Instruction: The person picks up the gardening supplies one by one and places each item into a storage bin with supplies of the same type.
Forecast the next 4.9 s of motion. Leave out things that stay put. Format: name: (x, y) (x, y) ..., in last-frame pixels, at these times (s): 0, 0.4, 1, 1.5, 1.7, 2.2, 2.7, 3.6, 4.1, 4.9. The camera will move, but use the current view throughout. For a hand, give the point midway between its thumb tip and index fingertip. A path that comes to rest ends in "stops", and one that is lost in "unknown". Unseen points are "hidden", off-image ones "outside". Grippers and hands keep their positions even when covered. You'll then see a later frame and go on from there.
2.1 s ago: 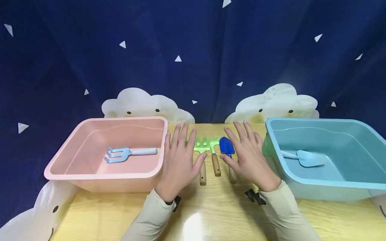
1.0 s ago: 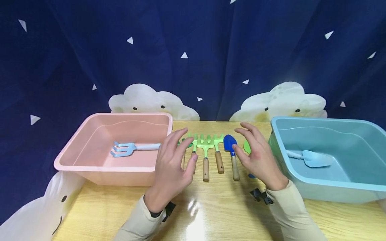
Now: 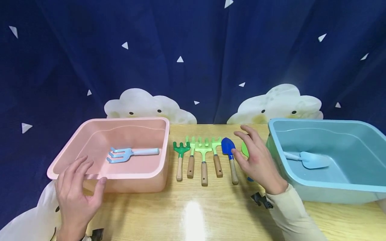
left hand: (100, 168) (115, 172) (115, 173) (109, 174) stops
right hand: (236, 142) (236, 144) (235, 147) (229, 147) (230, 147) (231, 146) (229, 144) (216, 143) (209, 149) (202, 156)

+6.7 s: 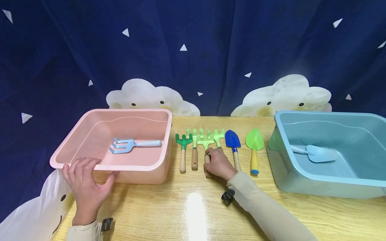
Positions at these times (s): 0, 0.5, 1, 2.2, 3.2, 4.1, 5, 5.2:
light green rake with wooden handle: (206, 153) (206, 153) (207, 153) (207, 154) (212, 144) (195, 135) (158, 134) (155, 131)
right hand: (207, 158) (208, 156) (208, 158) (209, 160) (214, 150) (200, 144) (168, 144) (164, 140)

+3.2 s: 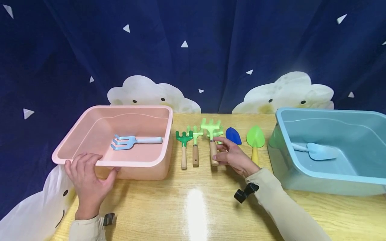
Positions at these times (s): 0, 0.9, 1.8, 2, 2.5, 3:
light green rake with wooden handle: (212, 141) (196, 132) (160, 131) (156, 128) (152, 116) (140, 104)
right hand: (214, 147) (200, 141) (168, 141) (165, 137) (160, 123) (148, 111)

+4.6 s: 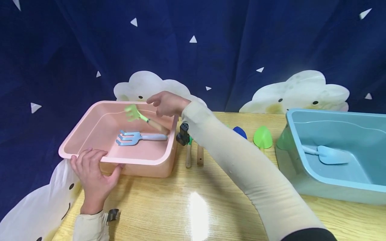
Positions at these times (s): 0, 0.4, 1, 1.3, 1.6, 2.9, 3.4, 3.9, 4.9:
light green rake with wooden handle: (147, 120) (134, 155) stops
right hand: (155, 110) (166, 102) (196, 109) (202, 114) (204, 121) (227, 139) (227, 143) (228, 146) (230, 141)

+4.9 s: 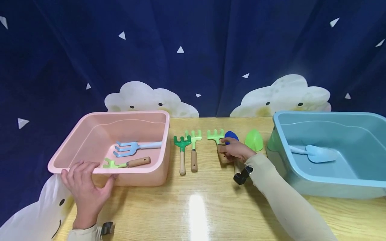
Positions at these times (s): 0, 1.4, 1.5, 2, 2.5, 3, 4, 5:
light green rake with wooden handle: (220, 146) (218, 148) (218, 148) (217, 148) (217, 148) (217, 149) (219, 139) (214, 127)
right hand: (221, 144) (221, 152) (221, 152) (221, 152) (220, 152) (220, 153) (223, 143) (218, 132)

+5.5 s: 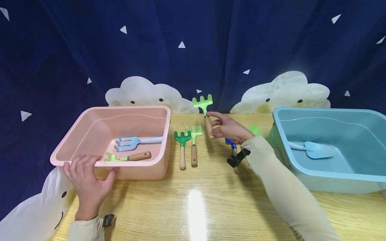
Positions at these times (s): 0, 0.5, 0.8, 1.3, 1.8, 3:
light green rake with wooden handle: (206, 117) (200, 115) (196, 113) (187, 109) (185, 102) (164, 93)
right hand: (210, 123) (203, 121) (200, 119) (191, 117) (190, 112) (172, 102)

